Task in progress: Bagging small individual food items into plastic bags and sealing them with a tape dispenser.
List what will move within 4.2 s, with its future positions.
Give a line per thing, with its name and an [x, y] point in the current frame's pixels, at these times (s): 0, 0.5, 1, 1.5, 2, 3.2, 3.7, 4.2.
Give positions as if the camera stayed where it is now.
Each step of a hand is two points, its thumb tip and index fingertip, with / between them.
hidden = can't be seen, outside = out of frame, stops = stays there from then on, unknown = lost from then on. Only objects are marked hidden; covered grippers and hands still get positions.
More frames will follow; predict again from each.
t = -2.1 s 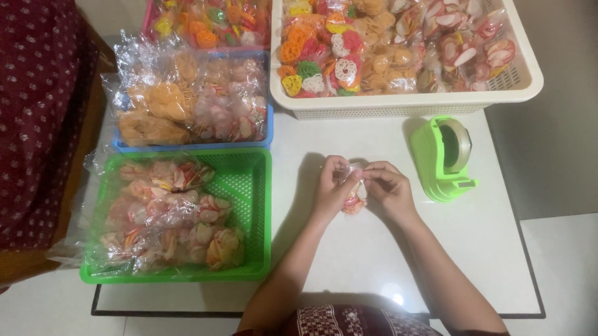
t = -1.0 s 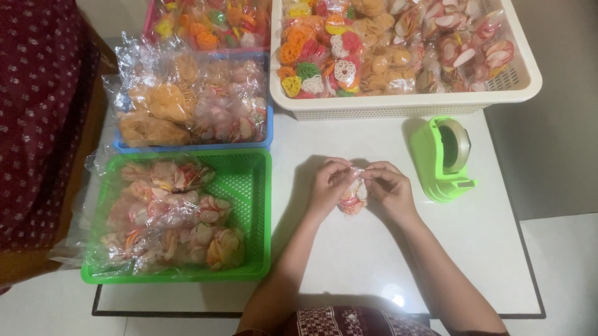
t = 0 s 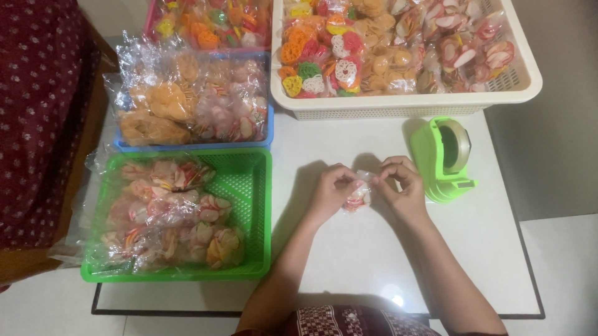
left hand: [360, 184]/[358, 180] [364, 193]/[366, 195] [366, 195]/[367, 193] [370, 194]/[373, 185] [359, 188]/[374, 180] [367, 189]/[369, 180] [364, 192]/[363, 181] [368, 203]/[369, 183]
right hand: [375, 178]/[379, 179] [374, 191]/[370, 190] [374, 192]/[373, 194] [374, 189]/[370, 191] [371, 197]/[367, 195] [366, 201]/[368, 202] [375, 197]/[374, 194] [374, 191]/[372, 189]

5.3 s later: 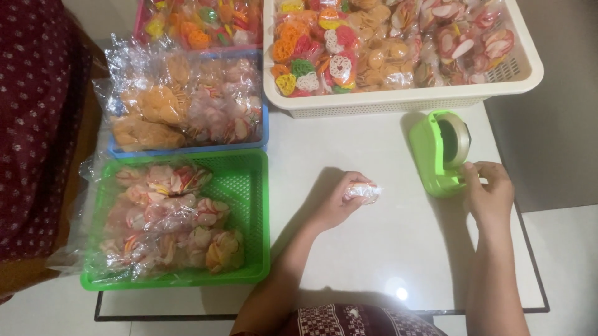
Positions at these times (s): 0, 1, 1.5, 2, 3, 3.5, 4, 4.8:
right hand: [468, 165]/[462, 173] [472, 184]/[462, 194] [477, 181]/[470, 169] [470, 189]/[463, 195] [462, 188]/[463, 194] [461, 187]/[462, 192] [461, 187]/[462, 191] [467, 195]/[466, 196]

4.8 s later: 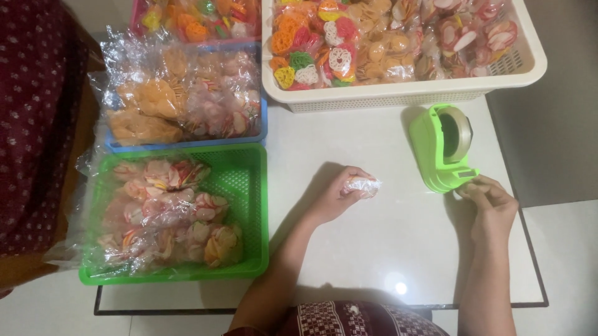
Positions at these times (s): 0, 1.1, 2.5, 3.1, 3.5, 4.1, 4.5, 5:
left hand: [361, 192]/[367, 180] [368, 196]/[375, 179] [367, 186]/[369, 171] [364, 184]/[364, 170] [362, 184]/[362, 169] [356, 181]/[358, 169] [368, 191]/[361, 172] [357, 198]/[359, 171]
right hand: [467, 190]/[466, 190] [372, 197]/[365, 203] [364, 190]/[364, 205] [362, 189]/[367, 200] [366, 192]/[372, 195] [364, 192]/[374, 199] [365, 193]/[371, 195] [366, 195]/[370, 194]

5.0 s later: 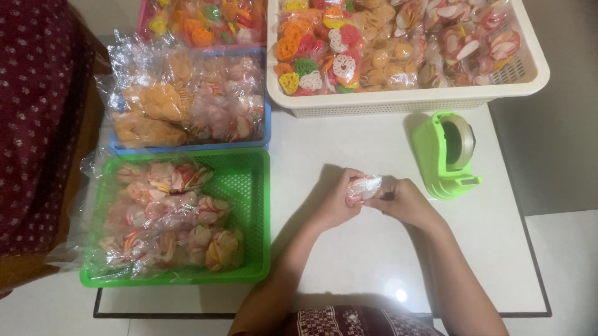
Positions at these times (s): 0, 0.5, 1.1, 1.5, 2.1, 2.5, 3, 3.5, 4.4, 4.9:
small clear bag of red-and-white crackers: [363, 189] [369, 189] [389, 174] [450, 87] [444, 53] [438, 64] [435, 70] [431, 77] stops
small clear bag of red, white and yellow crackers: [224, 250] [224, 250] [224, 250] [224, 250] [224, 250] [224, 250] [224, 250] [224, 250] [238, 218] [347, 182]
left hand: [359, 205]/[361, 178] [384, 209]/[365, 164] [382, 193]/[385, 166] [419, 119]/[427, 80] [408, 67]/[432, 32] [411, 69]/[429, 45] [380, 55]/[408, 43] [221, 200]/[223, 187] [224, 229]/[228, 211] [341, 186]/[328, 166]
right hand: [368, 202]/[371, 201] [357, 208]/[361, 168] [373, 181]/[373, 160] [428, 94]/[455, 52] [435, 33]/[450, 26] [430, 34]/[444, 12] [434, 20]/outside [246, 175]/[236, 162] [236, 205]/[244, 203] [358, 175]/[364, 174]

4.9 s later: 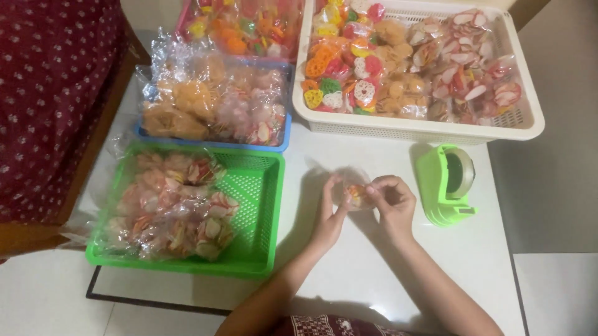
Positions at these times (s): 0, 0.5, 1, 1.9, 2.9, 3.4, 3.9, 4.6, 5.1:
small clear bag of red, white and yellow crackers: [353, 193] [358, 193] [368, 201] [364, 211] [368, 225] [368, 221] [366, 217] [360, 202] [352, 196]
left hand: [350, 194]/[339, 175] [347, 183]/[360, 173] [364, 204]/[372, 197] [372, 222]/[371, 199] [375, 233]/[374, 212] [371, 225]/[374, 206] [362, 209]/[370, 201] [353, 197]/[365, 194] [351, 192]/[363, 191]
right hand: [367, 186]/[373, 186] [367, 196]/[370, 193] [372, 203]/[372, 205] [388, 197]/[393, 198] [414, 199]/[416, 188] [405, 203]/[401, 203] [408, 200]/[403, 197] [415, 186]/[409, 181] [370, 198]/[369, 201]

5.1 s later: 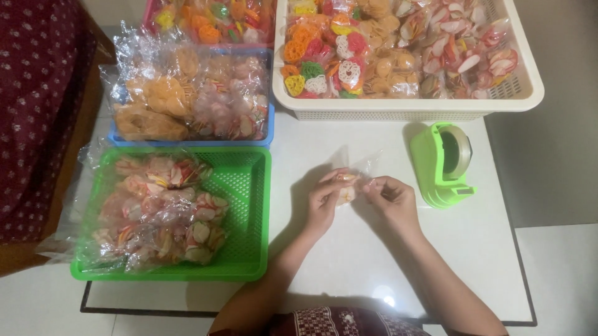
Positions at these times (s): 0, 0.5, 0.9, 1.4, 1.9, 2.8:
small clear bag of red, white and yellow crackers: [345, 186] [346, 185] [349, 190] [356, 220] [376, 231] [378, 227]
left hand: [342, 183]/[353, 181] [337, 180]/[341, 168] [339, 185]/[338, 171] [335, 177]/[340, 174] [352, 199]/[350, 205] [346, 189]/[341, 185]
right hand: [362, 188]/[361, 191] [362, 182]/[358, 185] [365, 180]/[362, 185] [355, 204]/[353, 205] [371, 214]/[366, 216] [372, 213]/[363, 199]

